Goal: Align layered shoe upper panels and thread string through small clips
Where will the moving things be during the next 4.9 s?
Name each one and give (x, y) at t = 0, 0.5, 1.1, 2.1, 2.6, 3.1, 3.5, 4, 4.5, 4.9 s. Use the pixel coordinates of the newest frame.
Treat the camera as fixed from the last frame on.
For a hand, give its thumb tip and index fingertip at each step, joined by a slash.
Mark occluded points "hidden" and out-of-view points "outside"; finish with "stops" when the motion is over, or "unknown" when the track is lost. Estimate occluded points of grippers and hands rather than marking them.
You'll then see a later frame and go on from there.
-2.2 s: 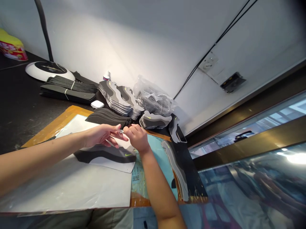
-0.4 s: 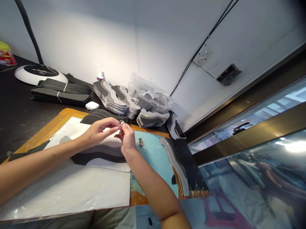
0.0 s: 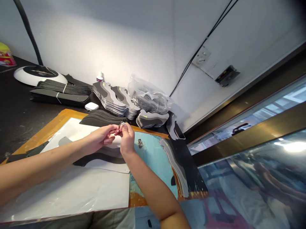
small metal clip: (122, 125) (118, 125) (120, 126) (113, 130) (108, 132) (116, 129) (123, 126) (113, 127) (116, 128) (120, 125)
left hand: (119, 127)/(116, 132) (116, 122)/(114, 125) (116, 133)/(118, 136) (113, 121)/(119, 128) (109, 139)/(120, 131) (116, 137)/(119, 135) (115, 126)/(122, 122) (116, 132)/(121, 125) (115, 134)/(115, 134) (114, 123)/(115, 134)
right hand: (124, 123)/(121, 131) (119, 124)/(117, 130) (120, 126)/(119, 131) (115, 132)/(116, 138) (110, 134)/(113, 143) (118, 130)/(115, 134) (124, 125)/(121, 132) (115, 132)/(114, 134) unknown

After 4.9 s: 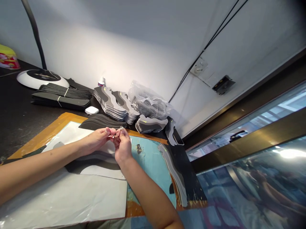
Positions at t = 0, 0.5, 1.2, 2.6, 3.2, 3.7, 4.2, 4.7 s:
small metal clip: (120, 130) (116, 134) (113, 137) (122, 131) (120, 132) stops
right hand: (120, 128)/(118, 136) (119, 133)/(117, 140) (115, 138)/(118, 141) (122, 130)/(120, 138) (126, 134)/(123, 137) (120, 134)/(119, 137) (120, 131)/(119, 140) (119, 134)/(115, 141)

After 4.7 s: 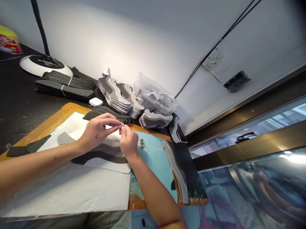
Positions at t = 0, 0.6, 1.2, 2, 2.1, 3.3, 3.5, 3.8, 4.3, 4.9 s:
small metal clip: (123, 126) (121, 128) (118, 127) (120, 123) (121, 123) (114, 130) (113, 132) (111, 131) (137, 133) hidden
left hand: (121, 126)/(122, 127) (122, 126)/(118, 129) (116, 130)/(115, 130) (122, 125)/(118, 132) (124, 126)/(121, 131) (115, 132)/(116, 129) (114, 134)/(112, 135) (109, 133)/(111, 133) (68, 151)/(77, 145) (61, 145)/(73, 144)
right hand: (123, 128)/(119, 135) (121, 129)/(117, 136) (120, 129)/(116, 134) (121, 125)/(119, 131) (123, 124)/(119, 131) (117, 126)/(116, 138) (115, 128)/(112, 143) (114, 130)/(113, 141) (139, 135)/(137, 133) (119, 127)/(119, 121)

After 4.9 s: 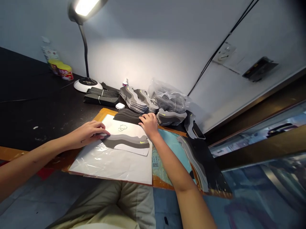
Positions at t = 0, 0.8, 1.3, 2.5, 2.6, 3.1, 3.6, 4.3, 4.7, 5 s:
black wavy shoe panel: (129, 114) (132, 115) (131, 132) (127, 147) stops
left hand: (104, 135)/(110, 136) (124, 127)/(126, 123) unknown
right hand: (139, 124)/(139, 119) (140, 121)/(142, 122) (143, 129)/(144, 129) (145, 146)/(146, 146) (145, 145)/(146, 146) (145, 148)/(146, 148) (144, 148)/(145, 149) (144, 147)/(146, 147) (146, 146)/(146, 145) (147, 147)/(146, 145)

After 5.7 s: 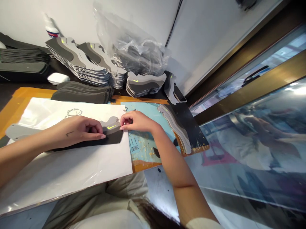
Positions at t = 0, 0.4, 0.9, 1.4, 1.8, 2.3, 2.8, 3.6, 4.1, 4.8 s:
black wavy shoe panel: (85, 143) (86, 143) (83, 144) (84, 143) (84, 144) (84, 143) (80, 143) (72, 142) stops
left hand: (107, 137)/(100, 138) (107, 137)/(100, 138) (107, 137)/(101, 138) (84, 140)/(79, 142) (82, 139)/(75, 140) (82, 139)/(75, 140) (81, 139)/(74, 140) (61, 142)/(55, 145) (61, 144)/(55, 145) (66, 142)/(61, 140)
right hand: (120, 129)/(123, 128) (120, 131)/(124, 128) (110, 137)/(116, 134) (107, 145)/(114, 140) (105, 146)/(114, 140) (107, 146)/(115, 140) (96, 143)/(98, 144) (93, 181)/(75, 146) (92, 181)/(74, 146) (88, 174)/(74, 145)

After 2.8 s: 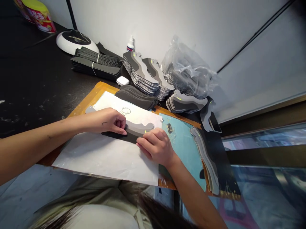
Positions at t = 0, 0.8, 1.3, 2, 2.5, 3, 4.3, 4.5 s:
grey shoe upper panel with green logo: (128, 127) (128, 127) (128, 127) (128, 127) (128, 127) (128, 127) (134, 142) (135, 148)
black wavy shoe panel: (124, 137) (120, 134) (120, 134) (119, 133) (118, 133) (127, 137) (150, 142) (149, 146)
left hand: (127, 134)/(119, 132) (114, 131)/(108, 131) (113, 132)/(109, 131) (116, 132)/(113, 129) (113, 135)/(110, 131) (138, 135)/(145, 115) (163, 115)/(154, 106) (165, 117)/(156, 115)
right hand: (139, 143)/(139, 143) (127, 175)/(122, 137) (126, 173)/(121, 137) (125, 166)/(121, 137) (125, 155)/(120, 138) (166, 117)/(162, 119) (167, 125)/(165, 138) (165, 130)/(161, 138)

